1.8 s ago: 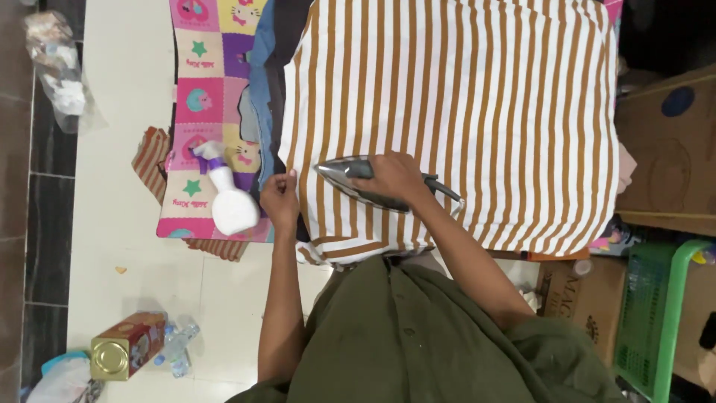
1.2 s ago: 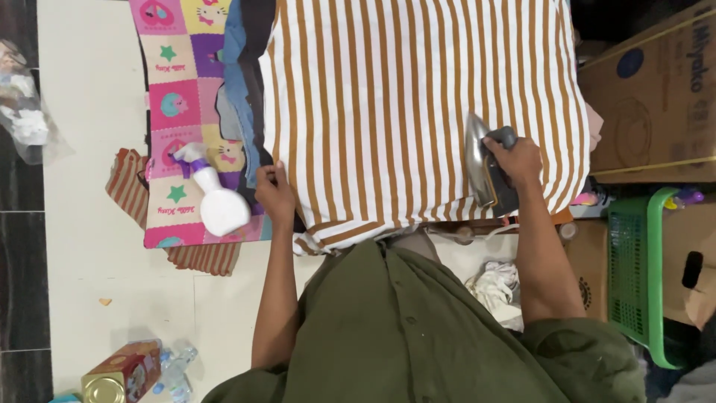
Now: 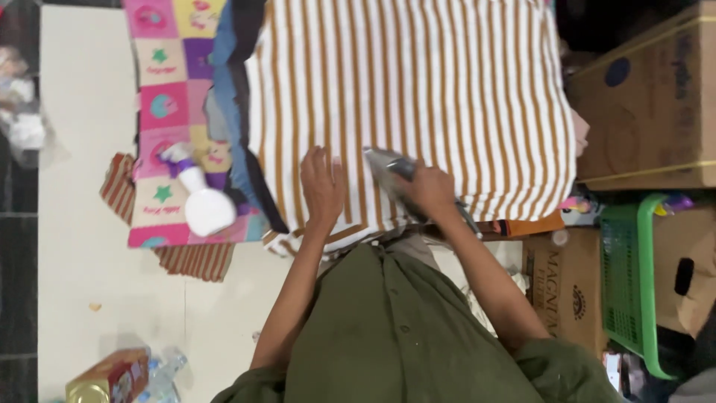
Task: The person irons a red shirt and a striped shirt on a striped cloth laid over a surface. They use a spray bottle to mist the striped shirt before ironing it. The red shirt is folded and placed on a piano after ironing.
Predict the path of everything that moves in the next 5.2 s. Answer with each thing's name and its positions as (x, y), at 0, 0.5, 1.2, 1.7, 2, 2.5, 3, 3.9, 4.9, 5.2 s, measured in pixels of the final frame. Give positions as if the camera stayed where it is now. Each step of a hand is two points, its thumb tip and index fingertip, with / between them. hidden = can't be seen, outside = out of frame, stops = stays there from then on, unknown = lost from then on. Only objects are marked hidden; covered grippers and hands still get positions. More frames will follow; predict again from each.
grey clothes iron: (403, 182) (527, 136) (533, 72) (523, 100) (468, 121) (439, 56) (483, 104) (463, 80) (376, 88) (419, 149)
left hand: (336, 160)/(325, 148) (442, 129)/(430, 104) (443, 122)/(430, 97) (445, 120)/(432, 95) (436, 111)/(415, 91) (434, 114)/(413, 94) (446, 100)/(427, 79) (388, 88)/(366, 71) (283, 81)/(259, 67) (326, 87)/(302, 73)
right hand: (390, 178)/(416, 170) (525, 119)/(549, 129) (535, 50)/(557, 61) (516, 80)/(531, 96) (459, 116)/(474, 120) (429, 36)/(448, 42) (473, 98)/(492, 98) (454, 59)/(458, 65) (357, 71)/(386, 79) (411, 149)/(438, 148)

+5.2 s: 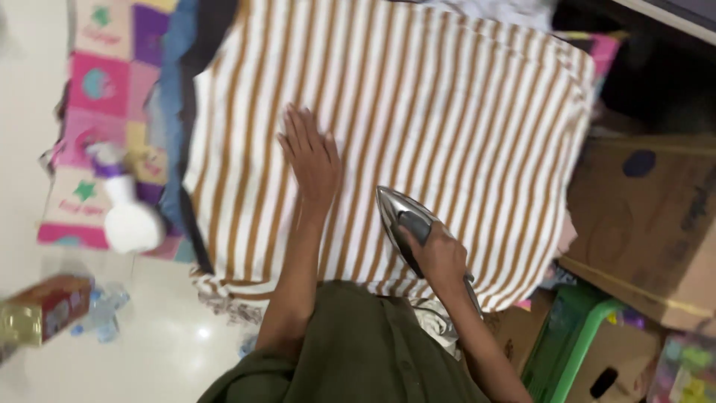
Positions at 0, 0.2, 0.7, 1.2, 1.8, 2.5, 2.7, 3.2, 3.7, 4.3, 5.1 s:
grey clothes iron: (411, 232) (469, 207) (556, 205) outside outside outside outside hidden hidden hidden hidden
brown and white striped shirt: (380, 151) (380, 151) (380, 151) (380, 151) (380, 151) (380, 151) (380, 151) (405, 140) (403, 156) (415, 135) (417, 113)
left hand: (326, 132)/(302, 109) (426, 177)/(416, 144) (496, 184)/(484, 147) (545, 202)/(541, 160) (606, 204)/(618, 160) (555, 191)/(564, 148) (435, 191)/(416, 155) (241, 253)/(201, 247) (228, 281)/(226, 285) (226, 170)/(204, 143) (229, 99)/(252, 111)
right hand: (402, 229)/(432, 234) (460, 200)/(488, 211) (565, 187)/(579, 211) outside outside (710, 240)/outside (552, 264)/(561, 263) (488, 289)/(497, 284) (545, 306)/(559, 295) (601, 241)/(603, 220) (574, 178)/(577, 167)

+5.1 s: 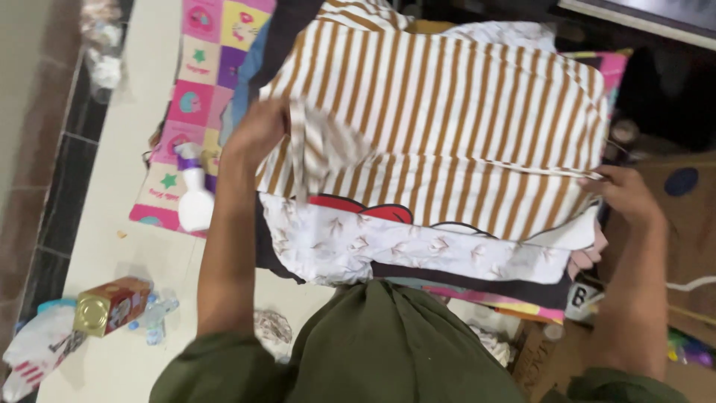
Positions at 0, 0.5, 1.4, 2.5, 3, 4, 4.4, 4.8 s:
brown and white striped shirt: (436, 125) (438, 125) (432, 127) (429, 126) (429, 126) (392, 126) (392, 121) (399, 120)
left hand: (289, 101)/(304, 112) (293, 133)/(276, 122) (277, 153)/(256, 160) (338, 164)/(319, 138) (360, 151)/(344, 127) (287, 160)/(256, 144) (278, 158)/(277, 159) (284, 162)/(284, 161)
right hand: (581, 180)/(586, 172) (571, 188)/(575, 186) (582, 209)/(599, 225) (495, 187)/(522, 169) (477, 155)/(502, 141) (483, 172)/(484, 176) (508, 128)/(503, 130) (491, 155)/(516, 148)

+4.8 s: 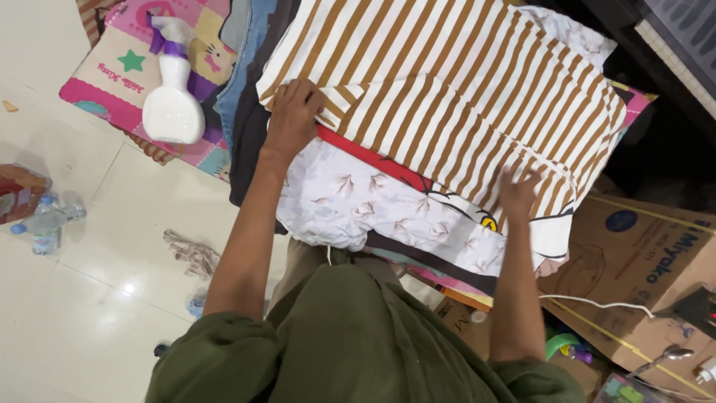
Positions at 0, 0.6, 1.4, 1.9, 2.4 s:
grey clothes iron: (696, 311) (696, 311) (696, 311) (687, 305) (669, 258)
brown and white striped shirt: (447, 101) (463, 102) (527, 129) stops
left hand: (312, 108)/(316, 107) (340, 148)/(344, 127) (500, 240)/(517, 200) (502, 238)/(515, 203) (347, 127)/(323, 100)
right hand: (513, 165)/(538, 166) (517, 190)/(526, 186) (679, 282)/(694, 300) outside outside

